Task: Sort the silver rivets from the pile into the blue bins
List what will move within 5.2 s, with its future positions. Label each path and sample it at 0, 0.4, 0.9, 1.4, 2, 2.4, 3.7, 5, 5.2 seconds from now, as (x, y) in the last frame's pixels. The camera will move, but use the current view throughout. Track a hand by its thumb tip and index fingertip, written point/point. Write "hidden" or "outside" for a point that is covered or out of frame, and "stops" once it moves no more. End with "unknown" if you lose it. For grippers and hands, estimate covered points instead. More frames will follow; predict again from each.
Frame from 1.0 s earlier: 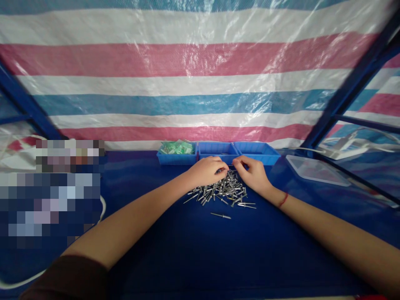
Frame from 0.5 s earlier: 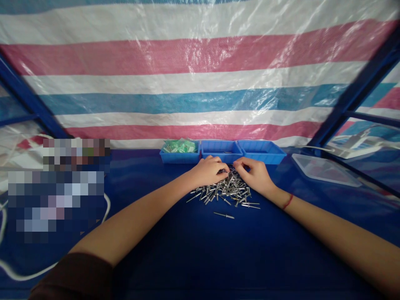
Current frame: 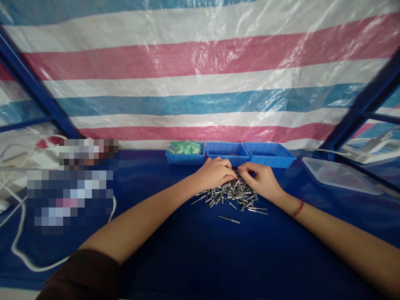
silver rivet: hidden (236, 172) (232, 172) (232, 173) (232, 172) (236, 145) hidden hidden hidden
left hand: (233, 178)/(236, 178) (233, 175)/(233, 176) (231, 175)/(232, 174) (232, 178)/(233, 178) (230, 175)/(229, 175) (227, 174)/(229, 175) (200, 191)/(202, 193) (202, 186)/(200, 187) (203, 180)/(205, 181)
right hand: (239, 169)/(239, 176) (239, 171)/(238, 177) (234, 176)/(234, 174) (234, 177)/(234, 175) (235, 176)/(231, 175) (237, 150)/(237, 151) (237, 175)/(233, 175) stops

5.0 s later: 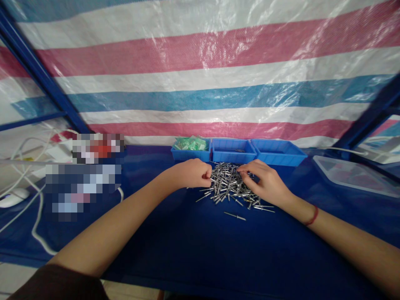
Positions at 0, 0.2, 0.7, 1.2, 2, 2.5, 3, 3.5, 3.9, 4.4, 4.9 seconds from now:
silver rivet: hidden (213, 174) (236, 170) (238, 170) (239, 169) (242, 146) hidden hidden hidden hidden hidden
left hand: (207, 182)/(206, 183) (209, 176)/(210, 177) (235, 173)/(232, 174) (238, 174)/(240, 176) (237, 171)/(236, 174) (217, 169)/(220, 170) (215, 179)/(216, 179) (217, 181)/(214, 183) (225, 176)/(225, 178) (229, 177)/(231, 185) (230, 181)/(231, 186)
right hand: (242, 174)/(237, 174) (243, 174)/(238, 174) (238, 173)/(237, 176) (240, 173)/(239, 172) (243, 174)/(239, 175) (244, 145)/(243, 146) (240, 173)/(236, 172) (240, 175)/(235, 174) (234, 183)/(230, 177) (234, 184)/(234, 184) (234, 182)/(233, 181)

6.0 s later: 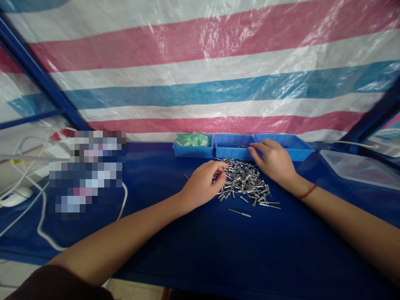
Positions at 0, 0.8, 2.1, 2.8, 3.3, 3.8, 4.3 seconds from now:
silver rivet: hidden hidden (234, 175) (235, 174) (233, 177) (232, 173) (247, 138)
left hand: (224, 174)/(230, 168) (225, 187)/(225, 185) (232, 175)/(232, 176) (235, 178)/(236, 183) (237, 183)/(236, 186) (228, 174)/(230, 174) (224, 177)/(228, 170)
right hand: (251, 149)/(250, 147) (248, 162)/(243, 159) (238, 178)/(236, 176) (237, 176)/(235, 173) (235, 179)/(233, 177) (237, 178)/(232, 178) (250, 141)/(249, 145)

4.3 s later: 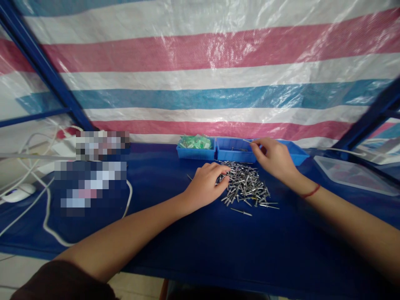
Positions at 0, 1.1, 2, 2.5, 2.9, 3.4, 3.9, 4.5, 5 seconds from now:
silver rivet: hidden hidden (238, 177) (243, 176) (243, 175) (242, 175) (243, 179) (243, 144) hidden
left hand: (227, 177)/(231, 171) (228, 182)/(225, 182) (235, 179)/(236, 180) (243, 180)/(243, 176) (241, 178)/(243, 178) (240, 176)/(241, 176) (241, 180)/(242, 184) (224, 170)/(229, 170) (233, 186)/(237, 186)
right hand: (251, 145)/(250, 148) (246, 173)/(242, 174) (243, 182)/(239, 182) (245, 176)/(243, 181) (243, 178)/(241, 187) (242, 179)/(242, 182) (246, 184)/(249, 185) (246, 142)/(249, 146) (254, 170)/(251, 171)

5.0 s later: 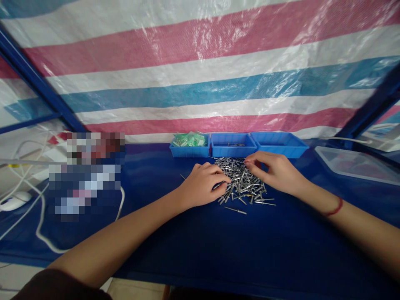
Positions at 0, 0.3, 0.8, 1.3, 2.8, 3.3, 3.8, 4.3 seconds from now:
silver rivet: hidden hidden (219, 183) (234, 175) (236, 171) (239, 139) hidden hidden
left hand: (226, 184)/(231, 184) (221, 178)/(227, 181) (223, 176)/(221, 178) (232, 178)/(234, 180) (237, 185)/(235, 171) (227, 185)/(231, 182) (227, 174)/(230, 176) (241, 173)/(245, 172)
right hand: (248, 167)/(246, 168) (246, 173)/(243, 175) (245, 175)/(241, 177) (237, 178)/(235, 179) (243, 174)/(240, 178) (240, 139)/(242, 144) (255, 155)/(251, 155) (249, 162)/(244, 162)

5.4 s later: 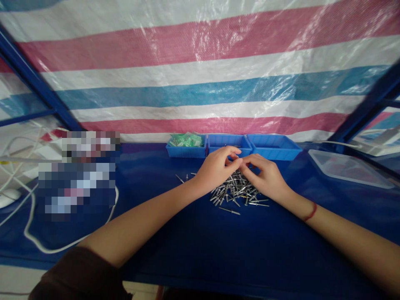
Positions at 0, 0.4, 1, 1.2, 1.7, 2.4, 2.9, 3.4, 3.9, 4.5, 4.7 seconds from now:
silver rivet: (241, 158) (242, 159) (240, 158) (240, 160) (239, 162) (235, 142) hidden hidden hidden hidden hidden
left hand: (239, 160)/(242, 156) (241, 161)/(244, 161) (238, 160)/(241, 160) (237, 163)/(239, 163) (236, 165)/(237, 166) (228, 172)/(234, 174) (238, 183)/(236, 183) (236, 183)/(235, 186) (235, 181)/(234, 184) (239, 172)/(238, 171) (242, 175)/(236, 178)
right hand: (240, 165)/(238, 169) (240, 165)/(236, 167) (240, 162)/(239, 163) (241, 161)/(240, 160) (241, 167)/(244, 171) (236, 140)/(239, 141) (254, 159)/(250, 157) (248, 164)/(245, 161) (248, 165)/(244, 162) (242, 172)/(239, 169) (240, 173)/(238, 170)

